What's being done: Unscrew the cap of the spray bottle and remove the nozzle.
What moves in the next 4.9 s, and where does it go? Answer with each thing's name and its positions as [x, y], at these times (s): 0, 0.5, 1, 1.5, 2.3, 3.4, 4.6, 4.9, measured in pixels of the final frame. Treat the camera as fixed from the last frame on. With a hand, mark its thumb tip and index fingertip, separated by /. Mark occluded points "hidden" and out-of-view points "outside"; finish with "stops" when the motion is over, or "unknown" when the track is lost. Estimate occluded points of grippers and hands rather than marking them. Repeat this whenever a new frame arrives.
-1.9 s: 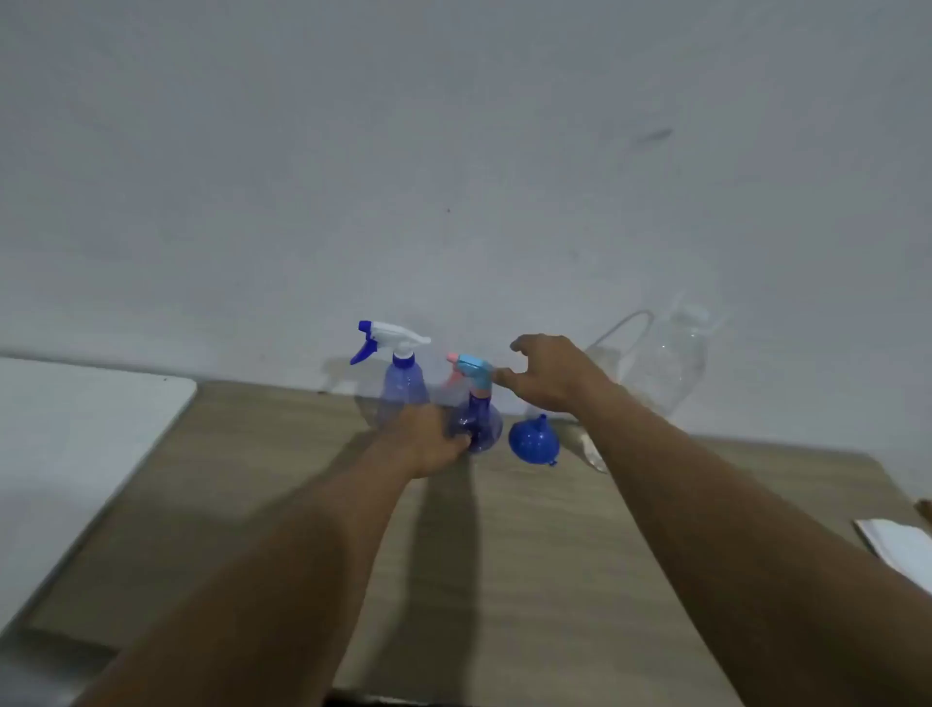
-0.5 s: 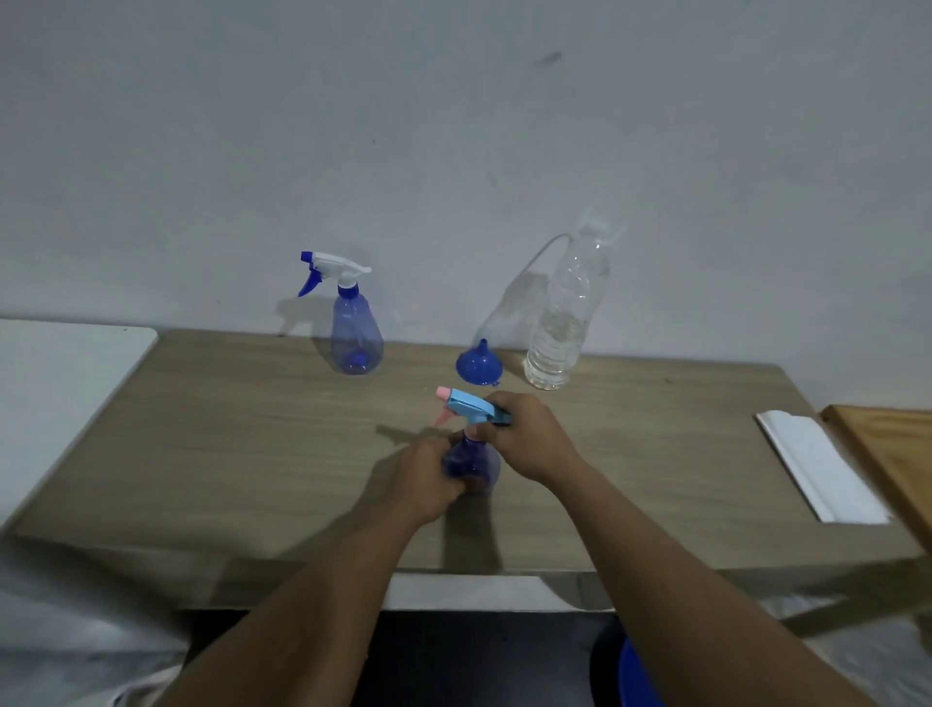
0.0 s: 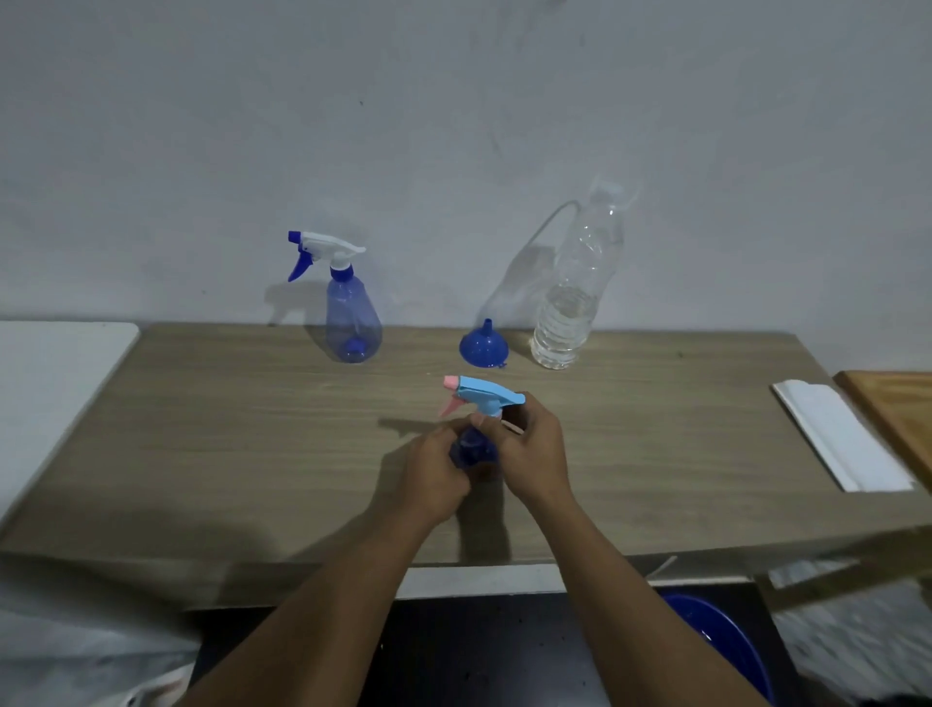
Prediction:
small dark blue spray bottle: [473, 449] [474, 447] [473, 449] [474, 445] [475, 446] [479, 439] [476, 433] [474, 428]
light blue and pink spray nozzle: [484, 395] [483, 398] [489, 402] [494, 403] [502, 403] [575, 279] [535, 427] [533, 438]
left hand: [488, 466]/[487, 426] [484, 471]/[475, 458] [481, 473]/[481, 432] [480, 472]/[487, 424] [484, 473]/[489, 427] [492, 475]/[481, 436] [492, 459]/[471, 412] [488, 454]/[469, 408]
right hand: [480, 419]/[487, 402] [478, 417]/[479, 402] [477, 422]/[492, 403] [482, 417]/[484, 401] [482, 414]/[489, 402] [569, 304]/[586, 263] [544, 429]/[548, 400] [533, 380]/[537, 357]

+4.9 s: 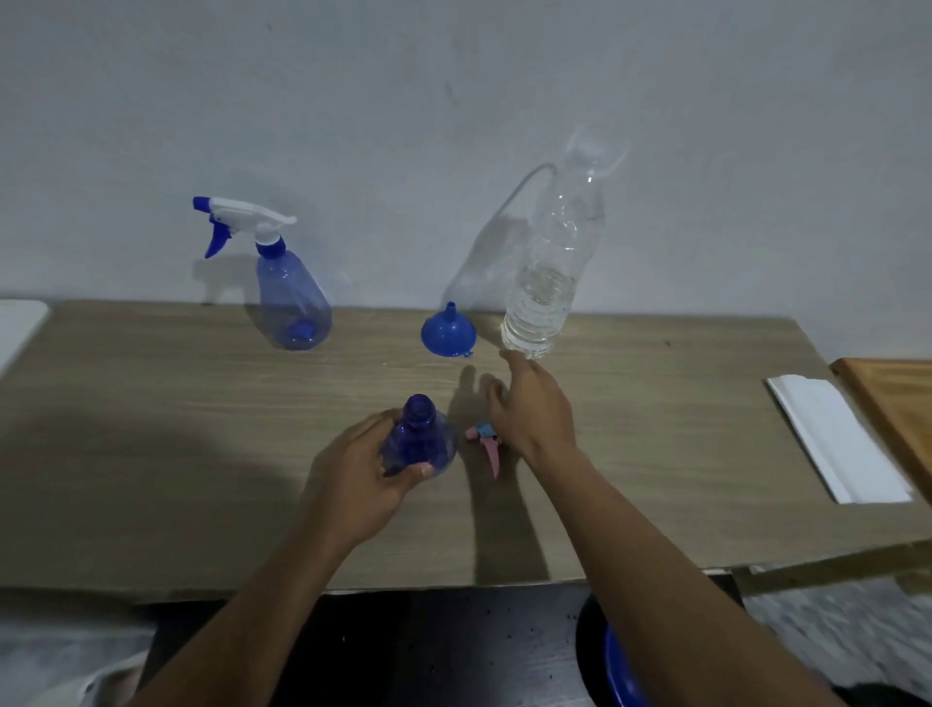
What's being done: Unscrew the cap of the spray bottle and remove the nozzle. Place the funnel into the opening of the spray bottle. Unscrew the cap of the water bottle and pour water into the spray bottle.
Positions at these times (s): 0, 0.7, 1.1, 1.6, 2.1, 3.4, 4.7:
blue plastic funnel: [449, 332] [434, 342] [447, 309] [414, 362] [409, 389] stops
clear plastic water bottle: [556, 259] [556, 259] [556, 259] [556, 259] [556, 259] [556, 259] [629, 307]
white bottle cap: [588, 150] [588, 150] [588, 150] [588, 150] [588, 150] [588, 150] [670, 189]
left hand: [436, 468]/[417, 413] [429, 473]/[416, 419] [426, 474]/[412, 421] [426, 476]/[413, 426] [427, 476]/[424, 428] [441, 508]/[418, 491] [649, 342]/[594, 304]
right hand: [494, 378]/[501, 351] [431, 365]/[441, 310] [423, 322]/[459, 262] [405, 396]/[447, 314] [391, 433]/[439, 345] [494, 339]/[528, 295] [652, 198]/[663, 190]

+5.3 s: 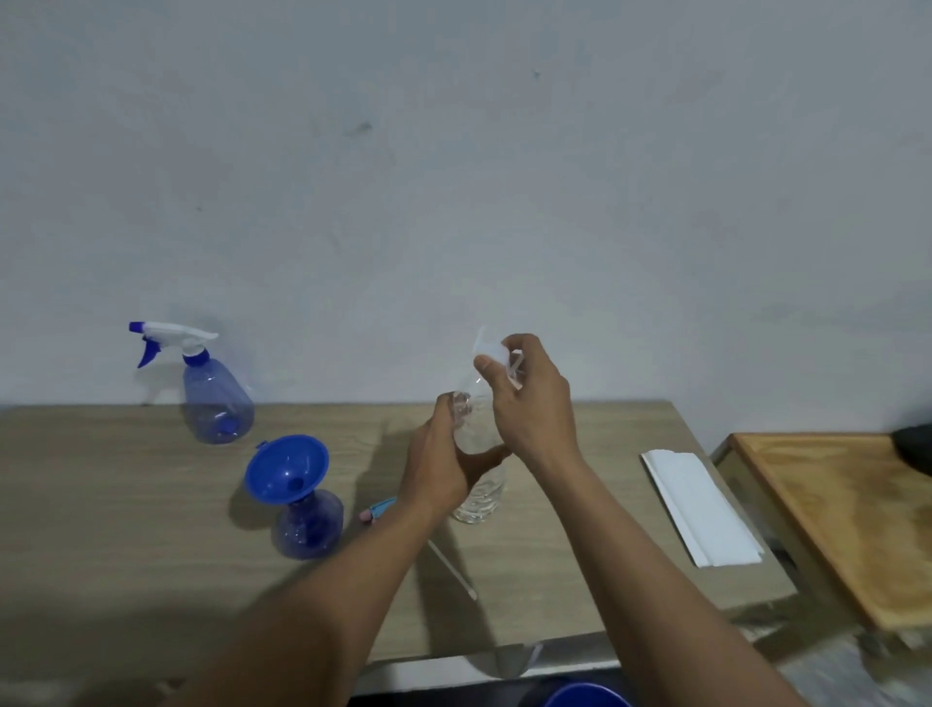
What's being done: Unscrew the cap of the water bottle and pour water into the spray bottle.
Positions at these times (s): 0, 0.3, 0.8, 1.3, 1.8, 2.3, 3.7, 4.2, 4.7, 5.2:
blue plastic funnel: [287, 469] [287, 469] [287, 469] [287, 469] [287, 469] [287, 469] [289, 471] [295, 462] [304, 457] [305, 457]
clear plastic water bottle: [481, 433] [477, 431] [472, 425] [474, 429] [475, 431] [477, 434] [452, 415] [416, 409] [398, 454] [398, 470]
white bottle cap: [495, 354] [488, 351] [480, 345] [484, 350] [542, 367] [505, 536] [493, 551] stops
left hand: [519, 444]/[473, 403] [512, 443]/[469, 407] [506, 440]/[465, 400] [509, 443]/[466, 402] [505, 446]/[467, 399] [503, 448]/[461, 399] [332, 485]/[227, 432] [316, 478]/[279, 443] [313, 481]/[287, 441] [313, 480]/[284, 435]
right hand: [482, 355]/[497, 345] [472, 352]/[494, 346] [478, 353]/[479, 339] [472, 355]/[480, 346] [532, 375]/[534, 345] [500, 544]/[501, 521] [428, 410]/[490, 342] [403, 403]/[397, 302] [387, 445]/[337, 355] [384, 463]/[320, 375]

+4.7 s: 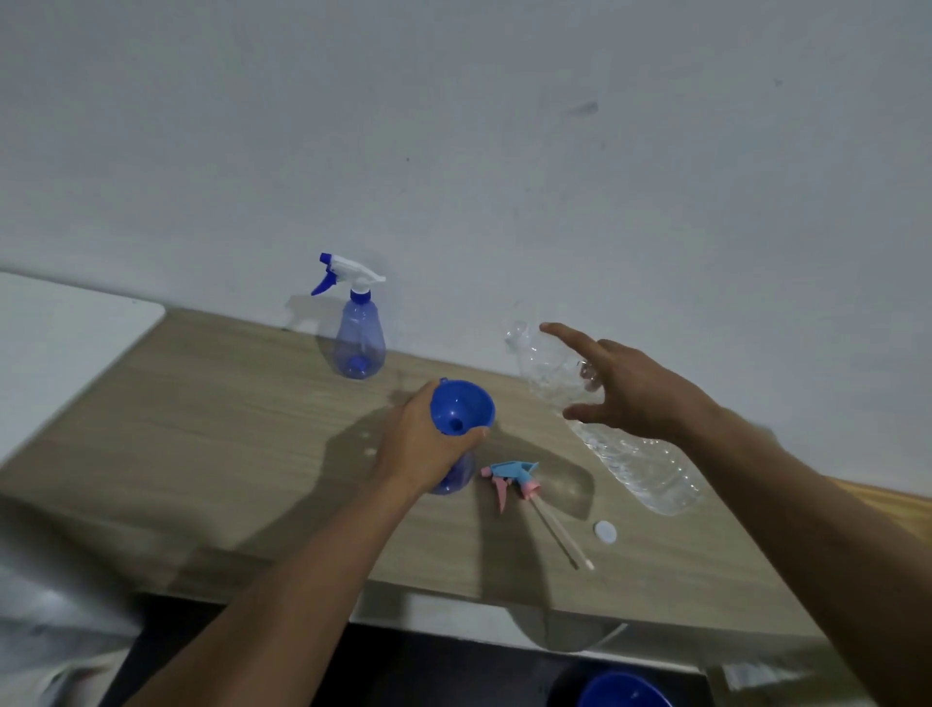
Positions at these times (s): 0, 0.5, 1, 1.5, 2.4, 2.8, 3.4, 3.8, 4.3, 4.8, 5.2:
clear plastic water bottle: [601, 423] [599, 436] [608, 445] [619, 449] [622, 448] [624, 448] [618, 447] [585, 444] [591, 383] stops
right hand: [560, 413]/[545, 322] [553, 428]/[519, 337] [565, 443]/[522, 359] [572, 445]/[524, 361] [576, 445]/[527, 361] [579, 446]/[528, 362] [572, 443]/[523, 362] [543, 438]/[515, 354] [569, 376]/[620, 304] [565, 382]/[634, 330] [567, 389]/[660, 323]

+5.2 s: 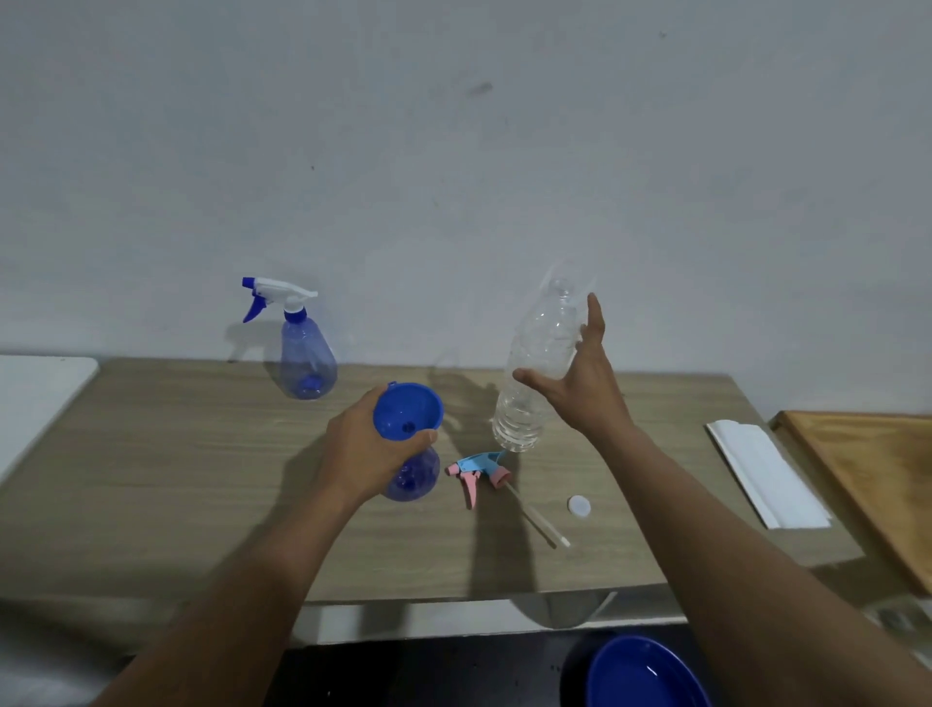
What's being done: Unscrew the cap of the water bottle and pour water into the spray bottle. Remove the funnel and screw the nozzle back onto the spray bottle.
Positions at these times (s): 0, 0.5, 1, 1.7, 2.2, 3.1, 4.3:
small dark blue spray bottle: [414, 474] [414, 474] [414, 472] [409, 466] [406, 467] [393, 462] [392, 467]
blue plastic funnel: [408, 413] [398, 416] [386, 412] [393, 400] [382, 399] [416, 395] [400, 411]
left hand: [432, 432]/[398, 386] [436, 434]/[402, 391] [423, 460]/[390, 411] [411, 468]/[403, 451] [407, 466]/[400, 449] [394, 461]/[384, 443] [393, 468]/[380, 444]
right hand: [512, 373]/[592, 292] [505, 345]/[566, 269] [389, 432]/[401, 370] [395, 434]/[385, 366] [393, 438]/[381, 361] [413, 428]/[434, 389] [462, 474]/[462, 451]

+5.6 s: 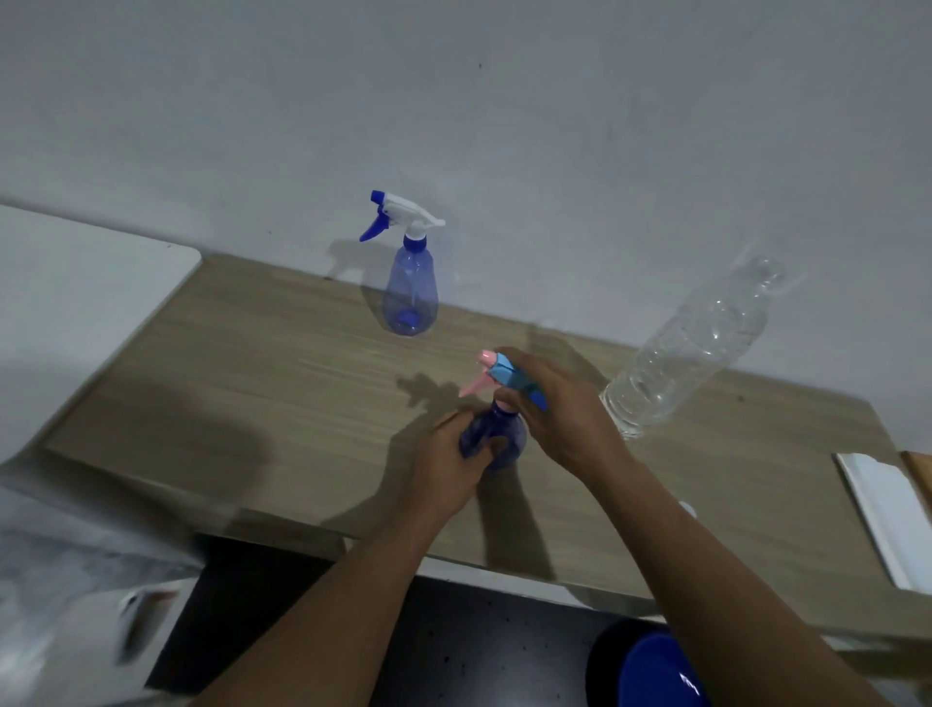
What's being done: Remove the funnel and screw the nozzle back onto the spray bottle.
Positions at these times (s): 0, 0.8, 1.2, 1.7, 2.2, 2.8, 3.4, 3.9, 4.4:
left hand: [499, 438]/[492, 420] [506, 444]/[499, 410] [507, 445]/[500, 408] [508, 445]/[504, 404] [509, 444]/[504, 402] [505, 445]/[505, 407] [499, 449]/[494, 405] [506, 449]/[499, 401] [500, 450]/[493, 411]
right hand: [502, 394]/[499, 350] [500, 408]/[506, 393] [498, 407]/[503, 394] [510, 399]/[510, 383] [505, 401]/[503, 392] [497, 405]/[507, 401] [503, 405]/[504, 387] [503, 409]/[510, 395] [503, 404]/[506, 406]

